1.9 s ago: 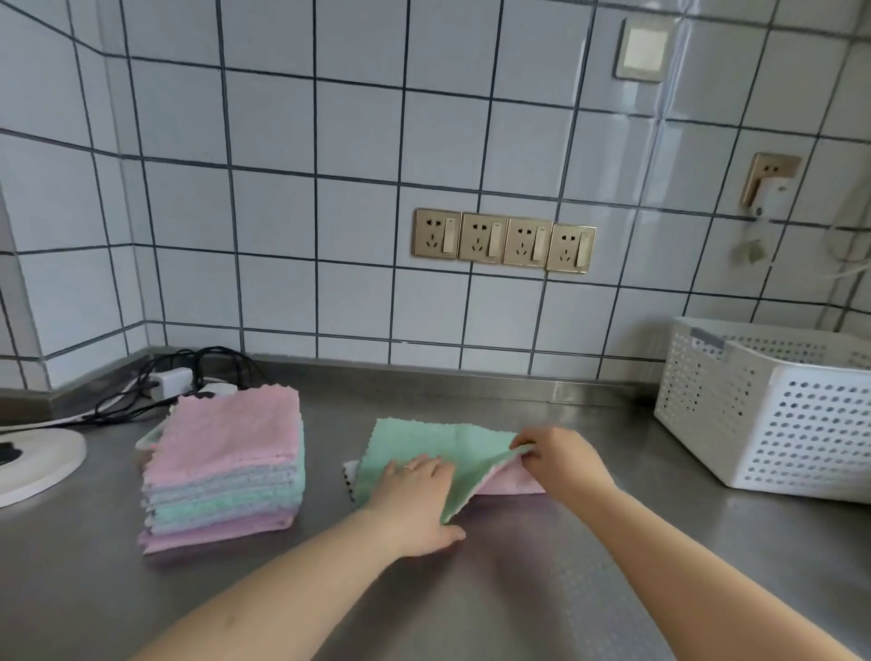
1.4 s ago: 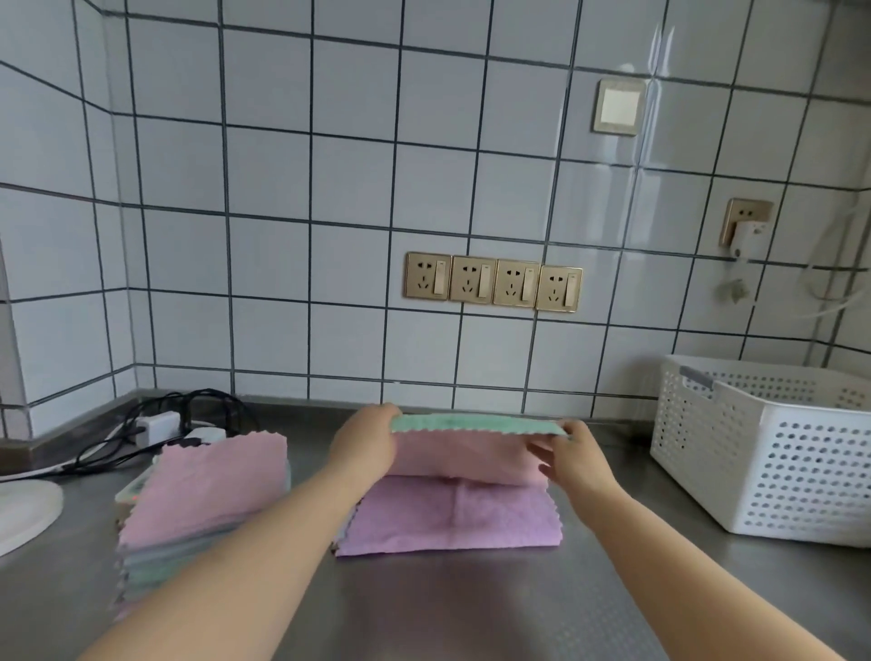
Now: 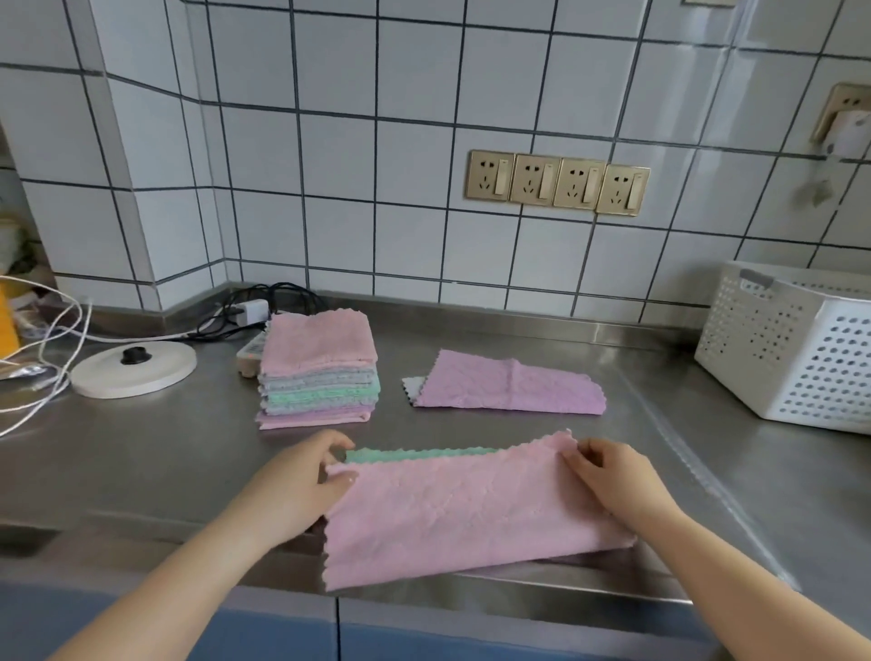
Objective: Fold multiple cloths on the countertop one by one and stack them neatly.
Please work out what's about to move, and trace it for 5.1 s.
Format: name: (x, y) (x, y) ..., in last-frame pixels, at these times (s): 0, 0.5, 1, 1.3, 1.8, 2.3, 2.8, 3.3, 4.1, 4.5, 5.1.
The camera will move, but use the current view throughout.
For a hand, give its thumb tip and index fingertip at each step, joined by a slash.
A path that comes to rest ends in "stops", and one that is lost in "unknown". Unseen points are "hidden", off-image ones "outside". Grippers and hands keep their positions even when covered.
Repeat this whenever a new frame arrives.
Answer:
pink and green cloth: (470, 511) (465, 494) (465, 485) (474, 493) (461, 495) (446, 493) (421, 500) (380, 501) (371, 493) (375, 499) (391, 463)
left hand: (355, 471)/(358, 444) (362, 441)/(357, 415) (477, 496)/(474, 468) (470, 518)/(470, 467) (565, 559)/(583, 544) (551, 524)/(585, 495) (344, 517)/(376, 486) (288, 517)/(314, 501) (398, 600)/(405, 544) (398, 597)/(378, 543) (357, 449)/(353, 398)
right hand: (565, 441)/(573, 473) (560, 441)/(564, 451) (476, 476)/(453, 454) (525, 501)/(506, 461) (566, 455)/(548, 439) (567, 437)/(545, 427) (434, 439)/(458, 446) (381, 436)/(393, 444) (385, 442)/(395, 440) (395, 479)/(397, 450) (426, 427)/(433, 405)

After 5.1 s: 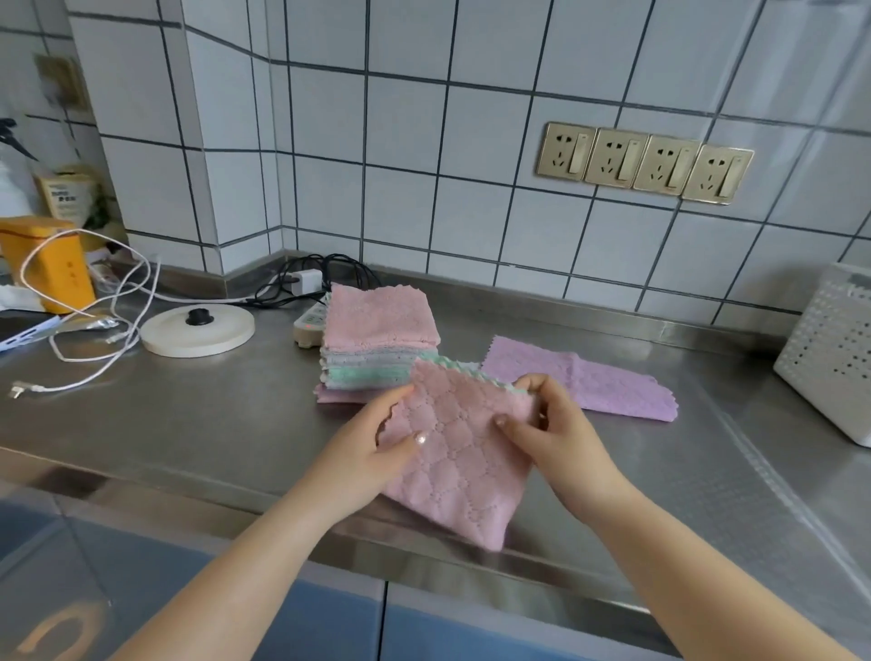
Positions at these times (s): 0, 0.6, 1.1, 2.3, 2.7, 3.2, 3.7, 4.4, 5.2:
pink and green cloth: (459, 452) (392, 282) (382, 303) stops
purple and grey cloth: (578, 379) (578, 379) (578, 379) (578, 377) (568, 403) (567, 402) (611, 399) (609, 480) (576, 453)
left hand: (422, 434)/(421, 380) (367, 273)/(362, 249) (350, 276)/(359, 264) (519, 387)/(512, 393) (520, 358)/(533, 360) (515, 344)/(514, 341) (542, 391)/(544, 387) (514, 424)/(516, 423) (489, 395)/(483, 368)
right hand: (497, 419)/(507, 396) (424, 277)/(424, 252) (410, 287)/(404, 274) (609, 409)/(602, 413) (632, 382)/(615, 378) (643, 384)/(640, 378) (689, 419)/(687, 416) (706, 467)/(711, 466) (639, 420)/(639, 418)

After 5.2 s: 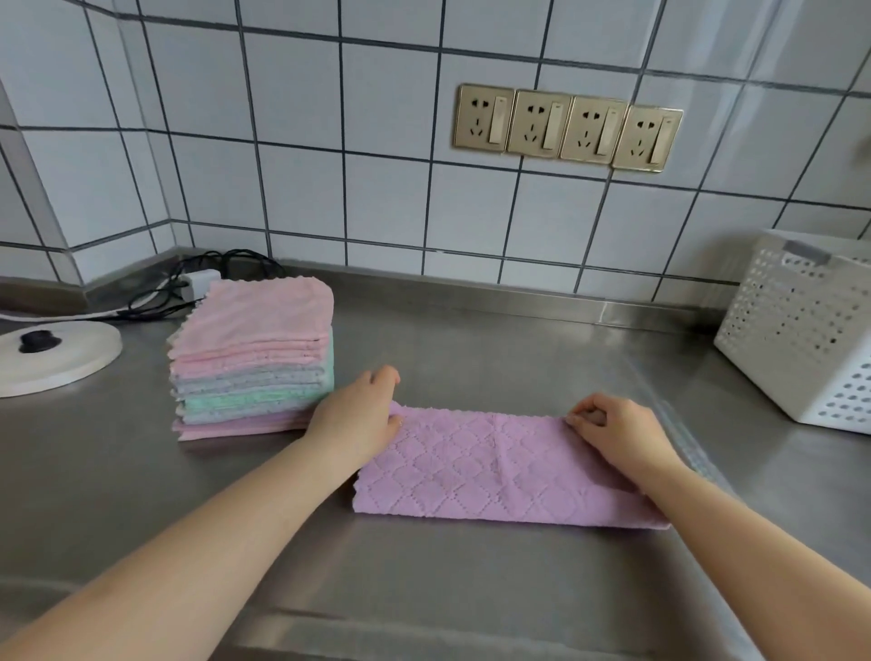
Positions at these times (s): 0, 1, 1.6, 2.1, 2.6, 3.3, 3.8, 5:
purple and grey cloth: (501, 467) (517, 514) (505, 497) (469, 458) (451, 467) (453, 470) (455, 498) (464, 513)
left hand: (399, 410)/(392, 377) (490, 565)/(489, 562) (597, 628)/(603, 563) (387, 448)/(418, 410) (385, 451)/(410, 413) (418, 480)/(417, 439) (418, 445)/(390, 462) (386, 516)/(415, 500)
right hand: (570, 421)/(571, 418) (606, 516)/(599, 491) (628, 503)/(620, 497) (493, 423)/(510, 426) (478, 411)/(487, 381) (489, 459)/(512, 448) (507, 454)/(515, 434) (544, 572)/(536, 560)

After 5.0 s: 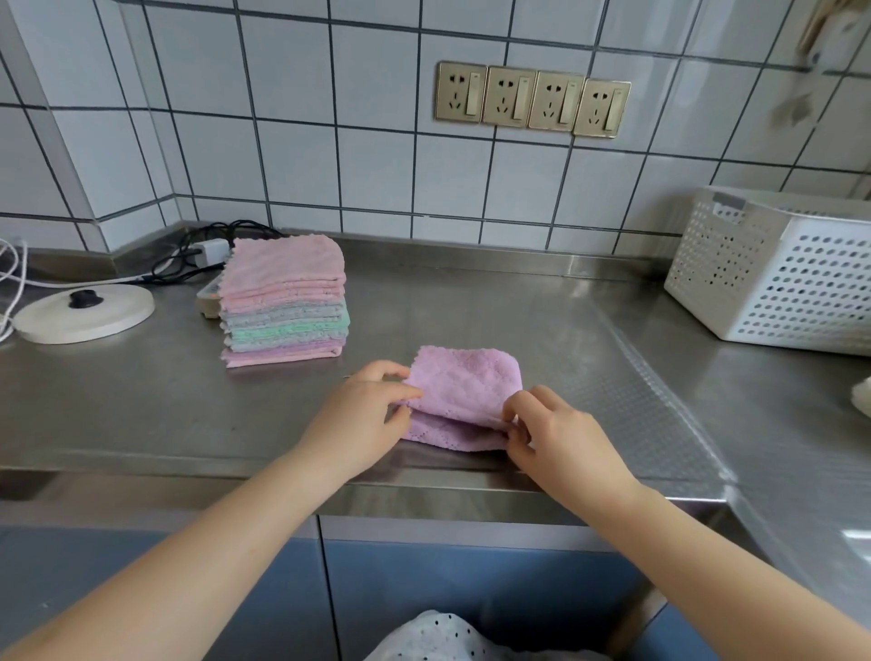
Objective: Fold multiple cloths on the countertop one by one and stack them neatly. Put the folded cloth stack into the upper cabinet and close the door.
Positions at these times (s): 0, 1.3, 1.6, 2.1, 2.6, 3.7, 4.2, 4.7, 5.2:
purple and grey cloth: (463, 395) (467, 400) (414, 335) (277, 228) (290, 268) (298, 261) (313, 255) (322, 263) (119, 307)
stack of folded pastel cloths: (284, 311) (284, 311) (284, 311) (284, 311) (284, 311) (296, 293) (311, 266) (325, 273) (121, 315)
left hand: (404, 401)/(425, 391) (440, 394)/(436, 366) (378, 331)/(378, 286) (239, 216)/(237, 176) (275, 220)/(288, 195) (260, 278)/(274, 304) (267, 254)/(269, 296) (269, 296)/(262, 316) outside/(53, 357)
right hand: (522, 430)/(516, 423) (497, 403)/(498, 337) (453, 321)/(438, 290) (315, 216)/(301, 222) (285, 217)/(277, 215) (335, 270)/(319, 295) (349, 245)/(329, 274) (372, 210)/(326, 288) (189, 263)/(191, 338)

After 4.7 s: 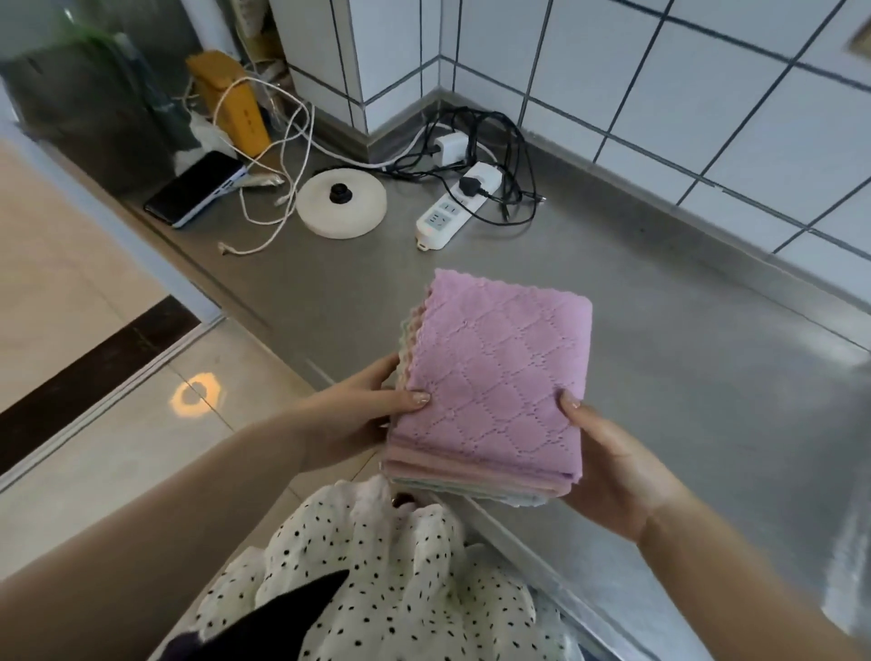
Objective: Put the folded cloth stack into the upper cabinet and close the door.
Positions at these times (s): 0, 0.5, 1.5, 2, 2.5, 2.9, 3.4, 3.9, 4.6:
purple and grey cloth: (497, 371) (325, 391) outside hidden hidden hidden hidden hidden hidden
stack of folded pastel cloths: (490, 398) (321, 413) outside outside hidden hidden hidden hidden hidden
left hand: (432, 406)/(437, 357) (242, 430)/(290, 384) outside unknown
right hand: (558, 401)/(490, 392) (368, 415)/(375, 376) outside unknown

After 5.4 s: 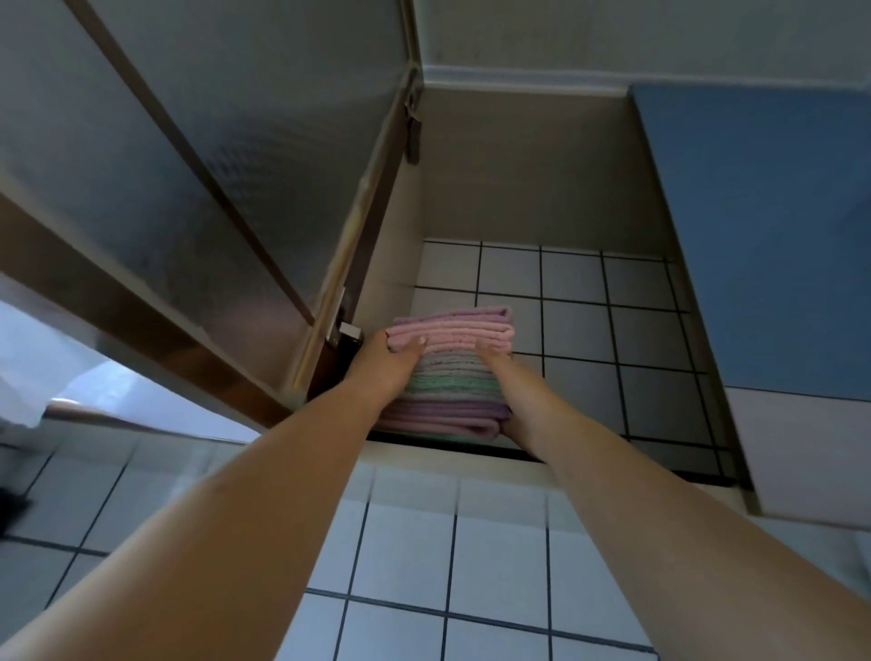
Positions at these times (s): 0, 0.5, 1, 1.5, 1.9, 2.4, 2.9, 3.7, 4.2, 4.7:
purple and grey cloth: (452, 315) (445, 341) (427, 340) (429, 352) (414, 350) (407, 345) (406, 350) (429, 341) (429, 341) hidden
stack of folded pastel cloths: (449, 375) (446, 388) (426, 384) (427, 394) (422, 390) (411, 389) (417, 391) (422, 371) stops
blue cabinet door: (204, 170) (204, 170) (204, 170) (204, 170) (204, 170) (204, 170) (204, 170) (204, 170) (261, 103) (415, 124)
left hand: (425, 333)/(423, 329) (435, 403)/(436, 372) (443, 409)/(434, 405) (452, 411)/(439, 425) (449, 408)/(437, 424) (441, 413)/(420, 439) (444, 410)/(421, 440) (304, 542)/(311, 486) (149, 439)/(144, 372) (225, 414)/(248, 335)
right hand: (470, 339)/(456, 351) (468, 417)/(471, 427) (450, 406)/(475, 374) (456, 396)/(476, 384) (450, 344)/(444, 337) (441, 340)/(442, 342) (442, 350)/(439, 350) (482, 589)/(422, 578) outside outside

